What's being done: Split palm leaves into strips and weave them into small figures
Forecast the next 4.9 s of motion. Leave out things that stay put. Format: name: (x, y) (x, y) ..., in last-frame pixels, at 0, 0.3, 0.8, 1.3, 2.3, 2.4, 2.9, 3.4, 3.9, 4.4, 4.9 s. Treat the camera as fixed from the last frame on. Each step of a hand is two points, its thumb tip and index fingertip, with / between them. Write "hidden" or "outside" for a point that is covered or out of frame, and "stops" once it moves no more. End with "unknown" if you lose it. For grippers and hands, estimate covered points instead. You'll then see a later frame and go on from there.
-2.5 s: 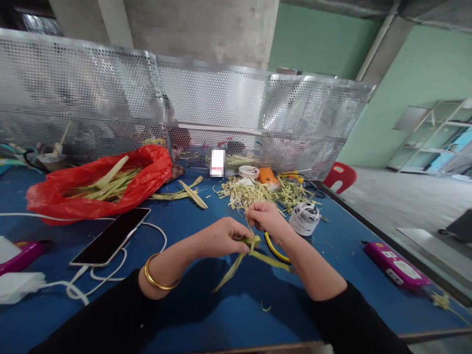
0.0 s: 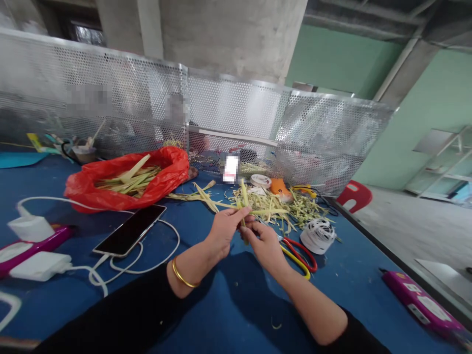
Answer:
partly woven palm leaf figure: (244, 215) (240, 213) (250, 218) (247, 209) (248, 213) (250, 213) (258, 224) (261, 230) (265, 245) (267, 252) (252, 220)
left hand: (251, 208)/(251, 213) (246, 203)/(245, 208) (257, 214)/(260, 220) (254, 212)/(251, 213) (255, 214)/(250, 213) (256, 221)/(253, 217) (264, 224)/(259, 232) (267, 227)/(264, 240) (274, 248)/(252, 249) (273, 254)/(264, 267) (254, 208)/(260, 223)
right hand: (242, 228)/(243, 239) (237, 233)/(238, 248) (246, 224)/(245, 240) (260, 213)/(260, 221) (272, 207)/(271, 211) (277, 204)/(279, 205) (261, 212)/(264, 222) (268, 209)/(281, 227) (258, 220)/(265, 228) (259, 220)/(264, 229) (264, 210)/(260, 221)

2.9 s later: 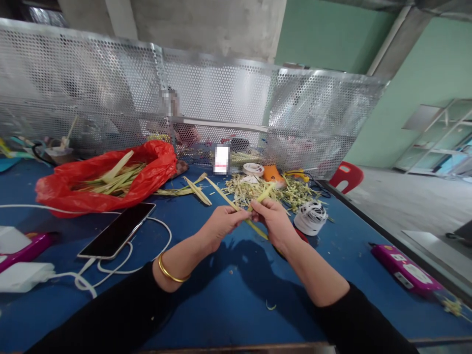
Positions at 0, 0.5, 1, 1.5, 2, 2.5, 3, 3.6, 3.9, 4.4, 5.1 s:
partly woven palm leaf figure: (248, 213) (252, 219) (256, 233) (258, 240) (242, 210) (248, 217) (249, 220) (247, 221) (252, 231) (253, 242) (241, 205)
left hand: (254, 213)/(250, 221) (256, 216)/(255, 229) (265, 235)/(242, 238) (264, 242)/(256, 255) (243, 198)/(251, 212) (254, 215)/(250, 226) (254, 214)/(254, 227) (253, 219)/(251, 228) (258, 227)/(256, 240) (265, 237)/(262, 251) (246, 207)/(249, 208)
right hand: (251, 201)/(254, 211) (258, 198)/(272, 214) (248, 209)/(255, 217) (249, 209)/(255, 217) (253, 198)/(251, 210) (250, 205)/(251, 212) (252, 202)/(249, 210) (251, 204)/(253, 216) (255, 203)/(258, 211) (246, 209)/(251, 218) (236, 217)/(238, 221)

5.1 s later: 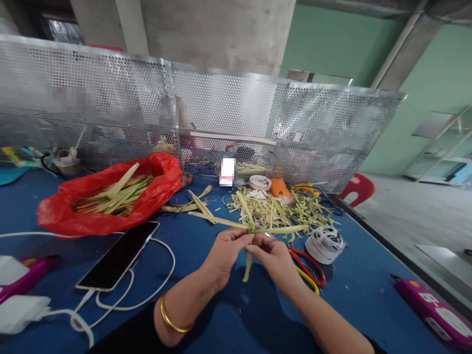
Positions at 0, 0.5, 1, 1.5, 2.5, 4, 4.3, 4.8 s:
partly woven palm leaf figure: (251, 231) (250, 230) (245, 227) (252, 234) (249, 232) (255, 242) stops
left hand: (257, 236)/(261, 236) (255, 234)/(259, 235) (254, 233)/(254, 234) (260, 233)/(254, 248) (255, 233)/(254, 233) (256, 233)/(260, 238) (261, 241)/(261, 244) (262, 240)/(263, 241)
right hand: (246, 245)/(248, 248) (246, 251)/(248, 265) (252, 239)/(255, 255) (267, 240)/(262, 247) (262, 242)/(262, 229) (266, 239)/(258, 239) (265, 243)/(259, 244) (264, 237)/(261, 243)

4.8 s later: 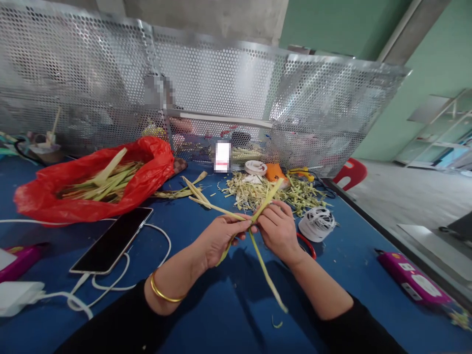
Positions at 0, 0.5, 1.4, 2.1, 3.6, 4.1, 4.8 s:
partly woven palm leaf figure: (251, 222) (247, 224) (250, 229) (247, 218) (244, 217) (241, 214) (250, 231)
left hand: (256, 222)/(257, 223) (249, 211)/(258, 221) (255, 227)/(255, 233) (248, 211)/(255, 219) (249, 216)/(248, 216) (245, 211)/(244, 213) (255, 225)/(253, 233)
right hand: (258, 219)/(255, 225) (255, 225)/(245, 220) (258, 212)/(255, 225) (262, 209)/(255, 216) (245, 228)/(255, 242) (245, 230)/(253, 245) (261, 210)/(263, 212)

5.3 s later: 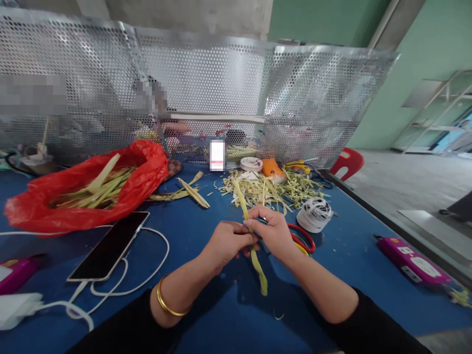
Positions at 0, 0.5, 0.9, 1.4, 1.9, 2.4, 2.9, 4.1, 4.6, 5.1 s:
partly woven palm leaf figure: (251, 236) (237, 213) (239, 215) (248, 232) (225, 218) (225, 213) (231, 222) (241, 218) (239, 221) (245, 221)
left hand: (260, 236)/(259, 245) (236, 203)/(240, 211) (243, 210)/(243, 215) (252, 231)/(255, 238) (228, 201)/(233, 206) (224, 203)/(232, 206) (235, 209)/(242, 214) (246, 215)/(246, 213) (249, 220)/(249, 219) (257, 230)/(256, 228)
right hand: (246, 221)/(249, 225) (248, 218)/(252, 222) (254, 215)/(251, 214) (248, 225)/(249, 231) (233, 248)/(225, 233) (239, 234)/(234, 228) (230, 247)/(225, 249) (250, 211)/(252, 224) (247, 226)/(243, 227) (253, 216)/(254, 224)

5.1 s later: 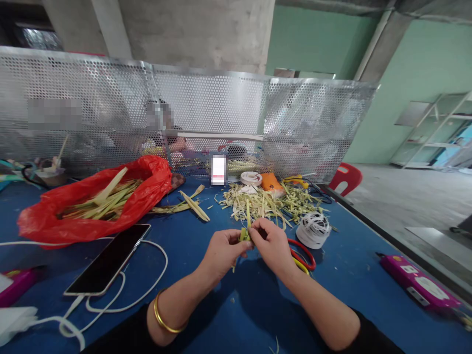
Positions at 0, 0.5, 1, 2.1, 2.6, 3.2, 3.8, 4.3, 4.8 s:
partly woven palm leaf figure: (244, 235) (234, 226) (236, 229) (243, 231) (247, 240) (258, 252) (258, 260) (254, 254) (257, 255)
left hand: (256, 244)/(255, 242) (241, 228)/(241, 227) (242, 230)/(244, 229) (246, 235)/(243, 234) (250, 242)/(252, 244) (258, 260)/(261, 266) (255, 264)/(253, 276) (252, 256)/(251, 262) (254, 259)/(263, 257)
right hand: (253, 229)/(254, 238) (254, 235)/(254, 240) (253, 232)/(249, 230) (250, 232)/(258, 243) (246, 231)/(249, 237) (250, 232)/(254, 237) (247, 240)/(251, 244) (248, 231)/(251, 234) (248, 240)/(253, 241)

